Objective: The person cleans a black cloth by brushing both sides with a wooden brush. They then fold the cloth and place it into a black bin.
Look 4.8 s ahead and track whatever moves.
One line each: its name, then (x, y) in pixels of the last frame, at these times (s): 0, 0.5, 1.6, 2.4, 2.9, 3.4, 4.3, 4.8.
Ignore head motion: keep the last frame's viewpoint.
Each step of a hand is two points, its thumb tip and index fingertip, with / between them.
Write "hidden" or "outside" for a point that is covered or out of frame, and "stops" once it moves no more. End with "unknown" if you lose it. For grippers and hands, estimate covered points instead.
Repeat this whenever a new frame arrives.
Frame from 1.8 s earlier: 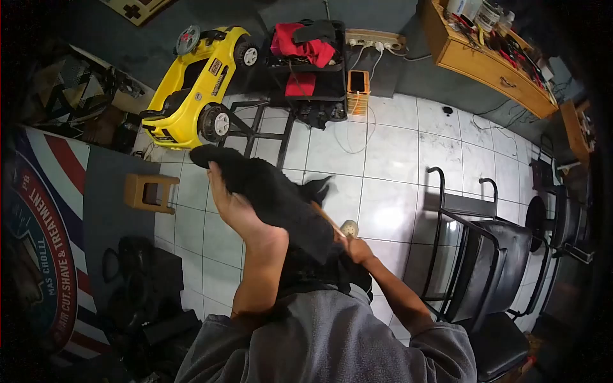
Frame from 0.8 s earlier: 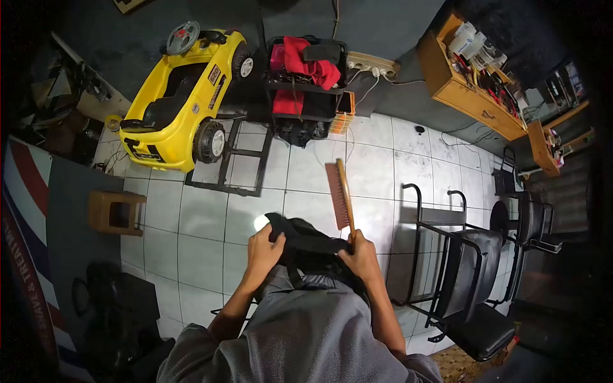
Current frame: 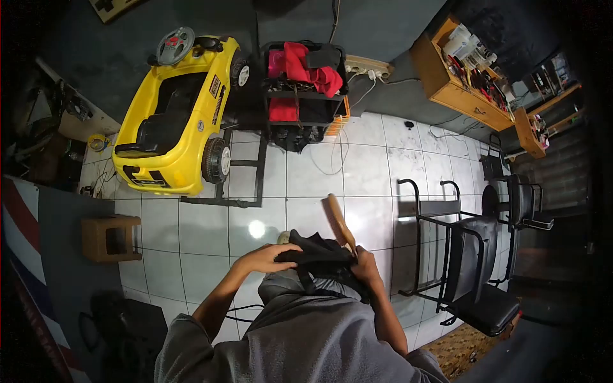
black cloth: (316, 251) (345, 207) (323, 230) (320, 202) (337, 225) (320, 215) (314, 241) (347, 220)
wooden brush: (339, 223) (476, 193) (337, 229) (345, 215) (405, 185) (336, 247) (334, 252) (440, 237)
left hand: (293, 264)/(302, 252) (291, 207)/(282, 205) (287, 253)/(295, 245) (293, 249)/(303, 240) (306, 207)/(327, 179) (285, 258)/(300, 252) (284, 261)/(297, 258) (298, 225)/(321, 196)
right hand: (350, 259)/(353, 252) (409, 217)/(430, 200) (358, 265)/(356, 254) (365, 255)/(361, 242) (391, 231)/(396, 216) (360, 275)/(355, 265) (361, 277)/(357, 268) (413, 239)/(415, 228)

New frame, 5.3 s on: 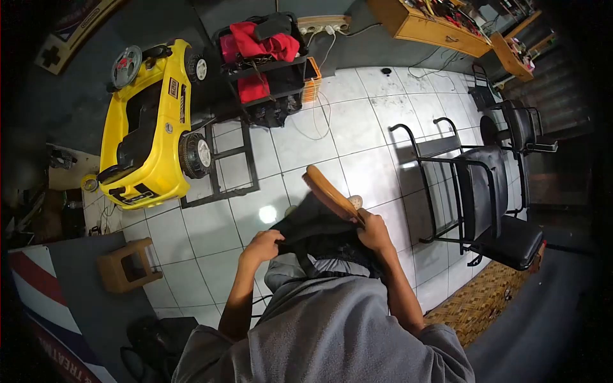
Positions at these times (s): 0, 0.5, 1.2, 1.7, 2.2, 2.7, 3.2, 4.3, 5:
black cloth: (312, 224) (363, 211) (396, 190) (420, 176) (467, 164) (458, 165) (442, 173) (457, 191) (441, 176)
wooden brush: (331, 194) (383, 158) (444, 172) (428, 168) (383, 207) (410, 158) (407, 173) (421, 157) (454, 173)
left hand: (272, 246)/(281, 239) (349, 227)/(353, 217) (388, 188)/(380, 196) (423, 166)/(416, 167) (455, 124)/(455, 120) (463, 142)/(459, 143) (433, 150)/(432, 145) (461, 184)/(458, 182) (442, 172)/(440, 171)
right hand: (361, 228)/(357, 217) (389, 209)/(391, 200) (432, 202)/(424, 209) (432, 201)/(417, 212) (392, 214)/(391, 230) (415, 192)/(407, 192) (414, 197)/(407, 203) (431, 193)/(416, 207) (448, 186)/(437, 207)

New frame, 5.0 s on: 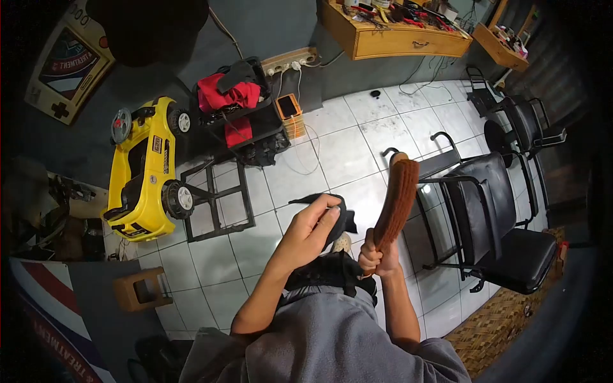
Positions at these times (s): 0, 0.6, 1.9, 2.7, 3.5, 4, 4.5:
black cloth: (339, 216) (319, 217) (280, 232) (299, 220) (299, 223) (293, 225) (272, 221)
wooden brush: (397, 203) (358, 222) (319, 245) (314, 236) (331, 220) (339, 212) (324, 240)
left hand: (337, 212)/(341, 210) (297, 205)/(304, 204) (258, 191)/(264, 189) (293, 187)/(299, 179) (292, 187)/(306, 183) (279, 208)/(276, 179) (263, 198)/(242, 158)
right hand: (390, 220)/(373, 244) (365, 233)/(361, 251) (328, 252)/(331, 249) (317, 239)/(317, 236) (321, 227)/(315, 230) (347, 232)/(347, 240) (332, 247)/(337, 249)

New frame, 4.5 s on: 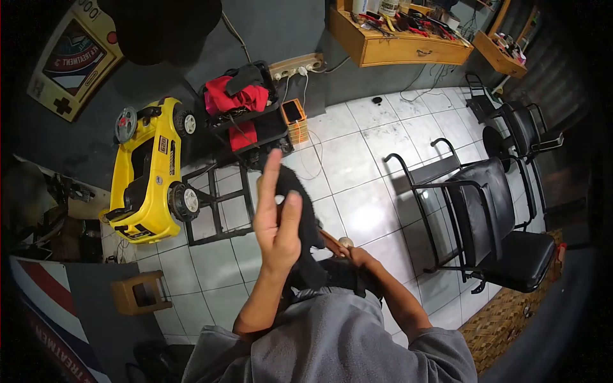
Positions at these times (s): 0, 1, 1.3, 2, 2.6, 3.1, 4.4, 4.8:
black cloth: (305, 218) (317, 226) (313, 190) (327, 202) (319, 225) (302, 241) (343, 228) (313, 228)
wooden brush: (332, 243) (341, 237) (332, 197) (346, 191) (345, 208) (341, 247) (325, 191) (358, 240)
left hand: (296, 196)/(274, 156) (297, 205)/(259, 162) (319, 194)/(300, 162) (331, 206)/(314, 170) (305, 206)/(282, 166) (287, 225)/(286, 181) (340, 234)/(354, 209) (292, 216)/(288, 175)
right hand: (341, 250)/(345, 251) (348, 245)/(357, 255) (343, 230)/(336, 237) (352, 223)/(342, 238) (357, 227)/(355, 240) (345, 251)/(353, 257) (345, 238)/(340, 252) (364, 244)/(371, 257)

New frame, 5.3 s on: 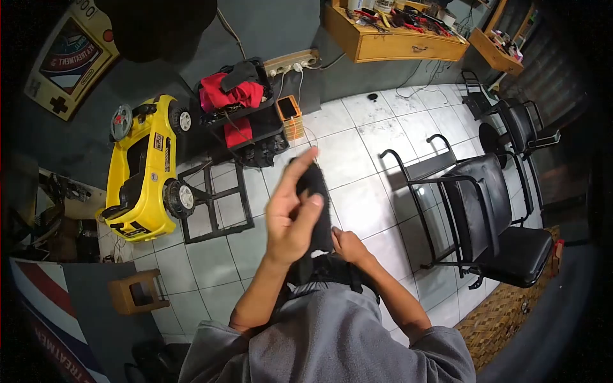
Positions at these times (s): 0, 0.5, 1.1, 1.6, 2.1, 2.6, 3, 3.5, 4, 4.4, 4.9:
black cloth: (319, 206) (291, 203) (281, 217) (284, 210) (287, 216) (275, 216) (304, 222) (261, 187) (295, 207) (318, 228) (364, 234)
wooden brush: (333, 236) (334, 192) (340, 236) (334, 220) (324, 193) (339, 246) (298, 198) (335, 217) (323, 172) (290, 208) (304, 231)
left hand: (319, 199)/(310, 153) (303, 198)/(271, 160) (270, 196)/(226, 163) (266, 179)/(232, 153) (272, 192)/(233, 175) (238, 174)/(198, 164) (278, 176)/(238, 162) (251, 178)/(212, 155) (289, 194)/(254, 173) (298, 208)/(300, 212) (329, 228)/(334, 233)
right hand: (329, 233)/(333, 237) (343, 223)/(337, 238) (348, 243)/(359, 252) (317, 243)/(321, 240) (338, 224)/(332, 236) (344, 249)/(354, 254) (308, 238)/(311, 243) (339, 242)/(351, 243) (295, 226)/(311, 208) (318, 240)/(327, 234) (343, 251)/(344, 242)

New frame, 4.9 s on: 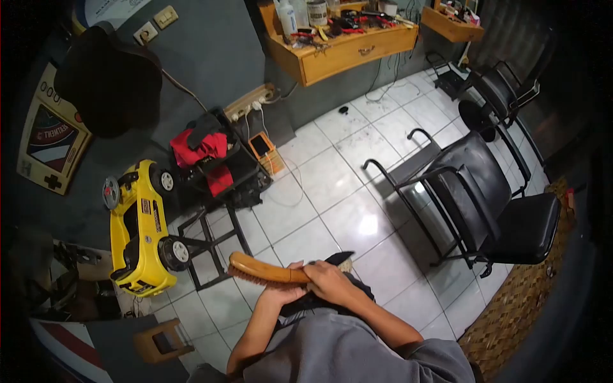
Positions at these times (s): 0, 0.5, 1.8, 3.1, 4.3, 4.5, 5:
black cloth: (330, 263) (326, 251) (276, 239) (259, 252) (291, 246) (296, 250) (270, 245)
wooden brush: (268, 272) (282, 282) (331, 235) (304, 260) (330, 217) (303, 226) (335, 256)
left hand: (297, 263)/(303, 266) (309, 261)/(312, 266) (222, 222)/(232, 218) (215, 227)/(213, 221) (254, 234)/(258, 225) (274, 225)/(276, 214) (233, 226)/(237, 217)
right hand: (309, 284)/(309, 275) (325, 283)/(325, 273) (345, 248)/(346, 256) (323, 268)/(328, 267) (343, 241)/(339, 250) (322, 254)/(322, 253) (346, 264)/(353, 266)

